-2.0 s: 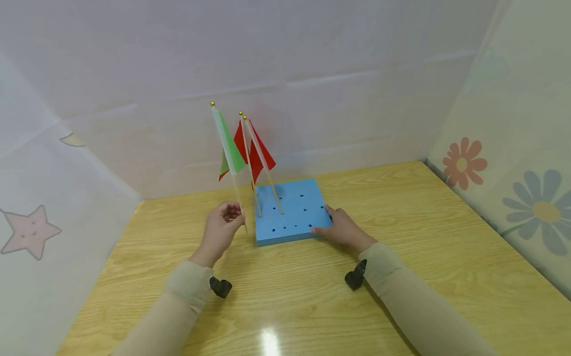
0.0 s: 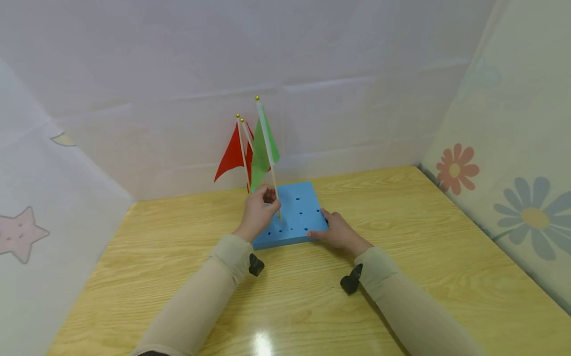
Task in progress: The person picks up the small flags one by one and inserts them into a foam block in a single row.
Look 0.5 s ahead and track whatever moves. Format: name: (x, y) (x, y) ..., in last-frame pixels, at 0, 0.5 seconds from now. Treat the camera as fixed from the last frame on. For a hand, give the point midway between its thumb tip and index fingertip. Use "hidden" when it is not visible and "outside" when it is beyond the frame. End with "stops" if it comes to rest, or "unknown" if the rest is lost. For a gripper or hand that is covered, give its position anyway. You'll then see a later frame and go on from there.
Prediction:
small green flag: (266, 151) (281, 151)

